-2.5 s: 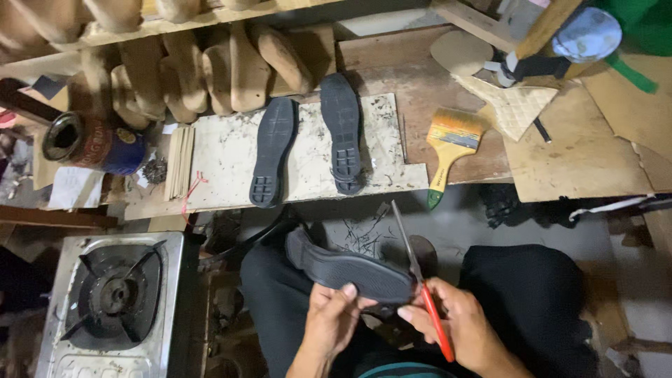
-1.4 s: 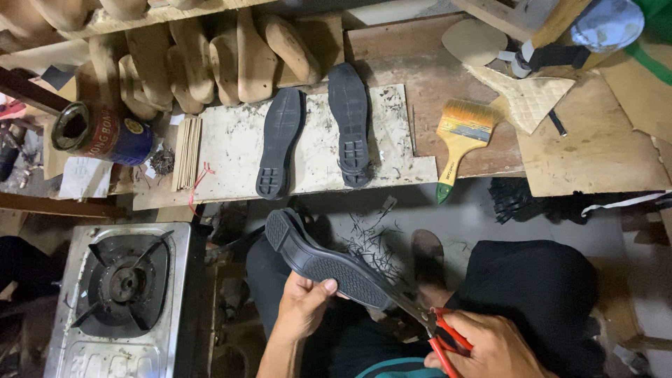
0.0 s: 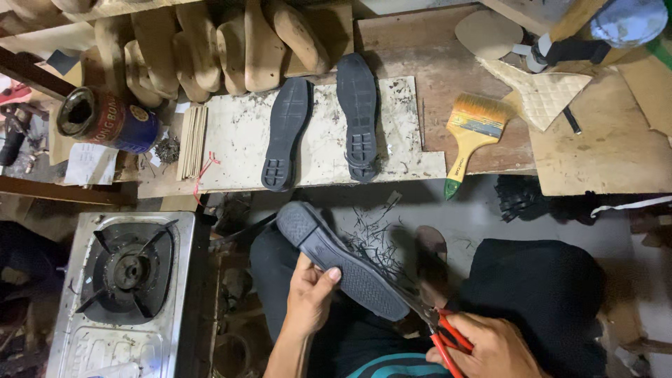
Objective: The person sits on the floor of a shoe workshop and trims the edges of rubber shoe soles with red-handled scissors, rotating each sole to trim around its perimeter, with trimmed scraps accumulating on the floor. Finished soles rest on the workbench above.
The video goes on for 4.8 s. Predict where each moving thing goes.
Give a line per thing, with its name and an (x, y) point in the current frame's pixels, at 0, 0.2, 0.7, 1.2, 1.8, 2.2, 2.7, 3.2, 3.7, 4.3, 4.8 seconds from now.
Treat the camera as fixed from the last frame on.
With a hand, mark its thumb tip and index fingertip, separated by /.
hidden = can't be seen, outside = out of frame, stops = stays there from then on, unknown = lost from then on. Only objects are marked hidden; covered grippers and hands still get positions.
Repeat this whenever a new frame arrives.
red-handled scissors: (432, 319) (431, 317) (433, 322) (424, 320) (428, 321) (427, 326) (427, 324) (424, 323) (429, 313) (438, 310) (423, 294)
black rubber sole: (340, 262) (339, 263) (342, 273) (353, 276) (361, 280) (367, 286) (372, 284) (378, 286) (394, 292) (395, 293) (381, 288)
left hand: (337, 272)/(335, 246) (340, 272)/(334, 246) (344, 278)/(340, 253) (352, 282)/(351, 263) (360, 287)/(360, 265) (364, 287)/(364, 262) (371, 287)/(372, 254) (378, 290)/(381, 256) (393, 299)/(398, 266) (366, 262)/(366, 235) (368, 279)/(374, 254)
right hand: (433, 353)/(434, 316) (433, 352)/(437, 318) (443, 366)/(451, 354) (424, 357)/(434, 329) (429, 359)/(431, 322) (426, 361)/(429, 343) (433, 355)/(427, 342) (419, 340)/(406, 331) (424, 330)/(418, 323) (433, 347)/(438, 330) (420, 332)/(429, 308)

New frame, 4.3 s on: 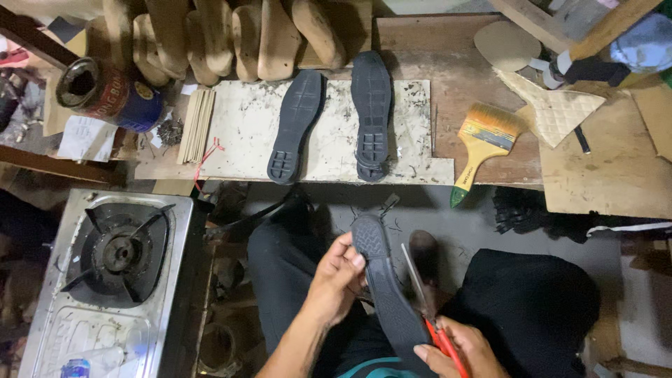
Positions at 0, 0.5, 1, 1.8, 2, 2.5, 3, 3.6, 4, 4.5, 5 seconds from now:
red-handled scissors: (428, 316) (417, 300) (426, 314) (427, 307) (418, 304) (432, 299) (432, 306) (420, 301) (421, 305) (416, 305) (409, 304)
black rubber sole: (388, 296) (377, 290) (367, 294) (337, 294) (344, 300) (292, 188) (286, 134) (267, 93) (292, 127) stops
left hand: (363, 264)/(366, 236) (364, 280)/(372, 255) (354, 293)/(366, 271) (323, 241)/(351, 224) (326, 239)/(359, 227) (272, 180)/(272, 169) (242, 163)/(237, 141) (235, 125)/(231, 110) (276, 184)/(274, 163) (302, 168)/(289, 150) (388, 150)/(359, 132)
right hand: (422, 352)/(427, 336) (412, 337)/(423, 314) (420, 355)/(430, 311) (420, 338)/(430, 294) (410, 333)/(423, 286) (422, 322)/(435, 293) (418, 319)/(425, 301) (410, 313)/(416, 293) (412, 314)/(416, 300) (398, 305)/(403, 295) (393, 300)/(399, 289)

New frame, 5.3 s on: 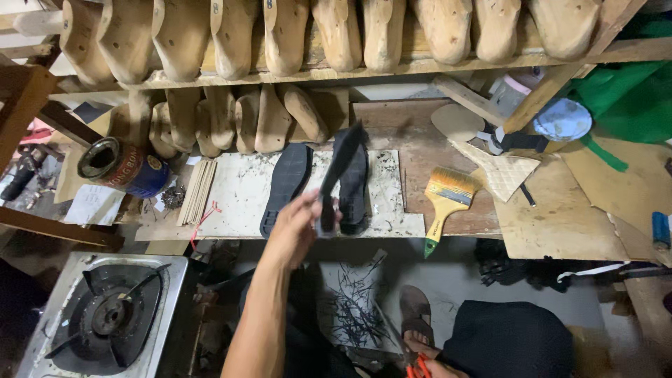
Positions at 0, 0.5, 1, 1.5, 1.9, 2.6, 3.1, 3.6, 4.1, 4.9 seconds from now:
red-handled scissors: (411, 359) (419, 340) (401, 346) (394, 350) (396, 352) (397, 350) (400, 352) (406, 348) (412, 363) (419, 330)
black rubber sole: (336, 176) (347, 277) (348, 313) (355, 327) (355, 331) (358, 337) (354, 339) (347, 330) (346, 341) (389, 355)
left hand: (326, 207)/(333, 194) (348, 290)/(355, 276) (342, 313)/(345, 292) (352, 330)/(358, 311) (352, 334)/(358, 314) (354, 340)/(360, 323) (347, 334)/(355, 311) (341, 325)/(348, 317) (341, 340)/(347, 333) (378, 357)/(382, 337)
right hand: (390, 356)/(395, 343) (410, 365)/(414, 341) (393, 377)/(404, 338) outside/(396, 337) outside/(402, 341) (397, 376)/(397, 342) outside/(400, 353) outside/(412, 355) outside/(418, 366) (405, 360)/(412, 347)

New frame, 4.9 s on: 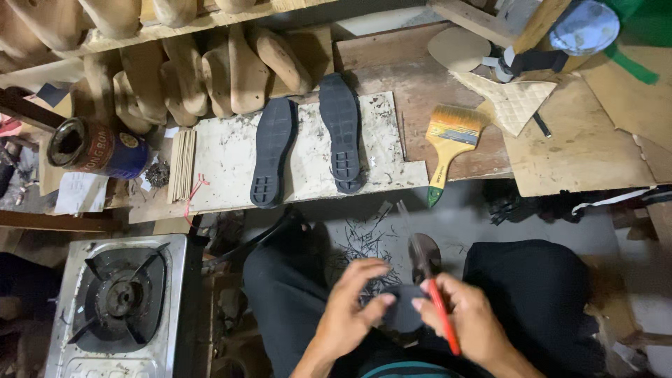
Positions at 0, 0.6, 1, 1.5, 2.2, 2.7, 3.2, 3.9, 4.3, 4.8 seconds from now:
red-handled scissors: (429, 279) (431, 294) (424, 313) (423, 320) (418, 322) (428, 311) (428, 316) (415, 297) (441, 316) (434, 312)
black rubber sole: (400, 308) (341, 268) (321, 264) (322, 269) (332, 273) (372, 283) (369, 285) (368, 291) (361, 294) (372, 299)
left hand: (389, 311)/(391, 291) (351, 281)/(346, 256) (329, 276)/(321, 251) (331, 281)/(322, 256) (339, 288)/(333, 262) (375, 305)/(375, 275) (340, 264)/(348, 246) (364, 287)/(372, 273) (356, 295)/(366, 274) (370, 302)/(380, 280)
right hand: (417, 309)/(423, 296) (418, 327)/(422, 306) (417, 352)/(426, 302) (418, 359)/(425, 317) (419, 362)/(425, 321) (418, 341)/(433, 328) (421, 341)/(434, 324) (408, 335)/(418, 290) (447, 359)/(454, 324) (439, 358)/(443, 313)

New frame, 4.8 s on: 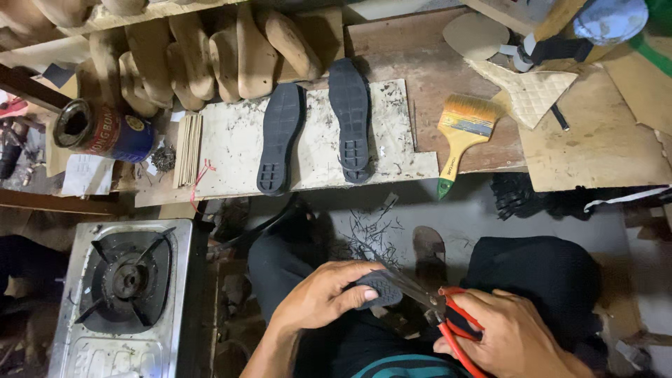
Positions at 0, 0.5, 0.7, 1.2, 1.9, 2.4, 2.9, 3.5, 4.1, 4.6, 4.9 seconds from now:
red-handled scissors: (438, 306) (459, 298) (451, 289) (412, 280) (420, 292) (428, 314) (437, 288) (426, 286) (426, 316) stops
black rubber sole: (377, 290) (364, 278) (348, 277) (372, 284) (371, 283) (354, 258) (357, 253) (403, 297) (358, 260) (368, 267) (372, 267)
left hand: (374, 293)/(385, 272) (366, 301)/(366, 255) (331, 257)/(361, 227) (343, 253)/(367, 231) (334, 239)/(366, 226) (342, 243)/(355, 234) (365, 261)/(370, 247) (383, 290)/(399, 272) (365, 272)/(359, 245) (375, 281)/(369, 250) (377, 283)/(372, 247)
right hand: (442, 351)/(447, 307) (459, 334)/(470, 300) (442, 323)/(454, 290) (410, 307)/(427, 273) (408, 329)/(416, 311) (424, 347)/(432, 316) (440, 316)/(427, 306) (412, 320)/(419, 299) (423, 349)/(428, 319) (420, 348)/(421, 325) (418, 346)/(416, 317)

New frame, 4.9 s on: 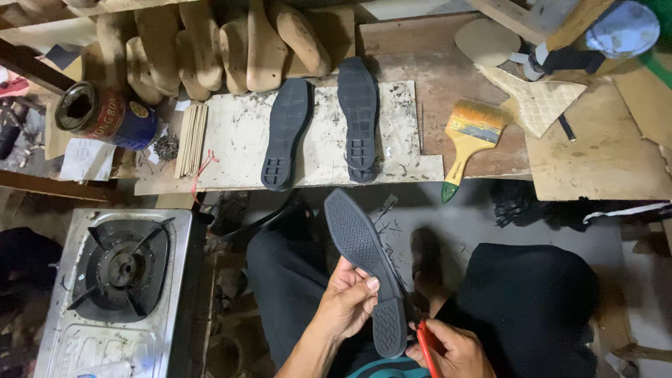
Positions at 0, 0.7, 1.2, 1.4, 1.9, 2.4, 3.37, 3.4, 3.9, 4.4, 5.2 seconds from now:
red-handled scissors: (418, 320) (422, 309) (430, 305) (434, 302) (432, 295) (428, 297) (427, 310) (426, 311) (418, 303) (431, 303) (419, 312)
black rubber sole: (371, 268) (380, 277) (383, 278) (371, 254) (355, 256) (352, 280) (287, 130) (287, 130) (282, 133) stops
black rubber sole: (359, 114) (359, 114) (359, 114) (359, 114) (359, 114) (359, 114) (359, 114) (359, 114) (359, 114) (350, 109) (333, 227)
left hand: (375, 283)/(371, 248) (384, 296)/(382, 271) (371, 286)/(379, 266) (361, 273)/(354, 237) (348, 273)/(343, 230) (332, 250)/(373, 242) (301, 169)/(281, 139) (299, 169)/(281, 138) (356, 148)/(329, 122) (344, 142)/(348, 119) (345, 249)/(342, 223)
right hand: (412, 349)/(411, 320) (417, 335)/(417, 310) (423, 333)/(422, 317) (429, 328)/(424, 315) (428, 320)/(426, 309) (421, 321)/(421, 314) (414, 325)/(418, 319) (415, 326)/(418, 320) (410, 323)/(413, 320) (415, 314)/(418, 313) (416, 341)/(421, 312)

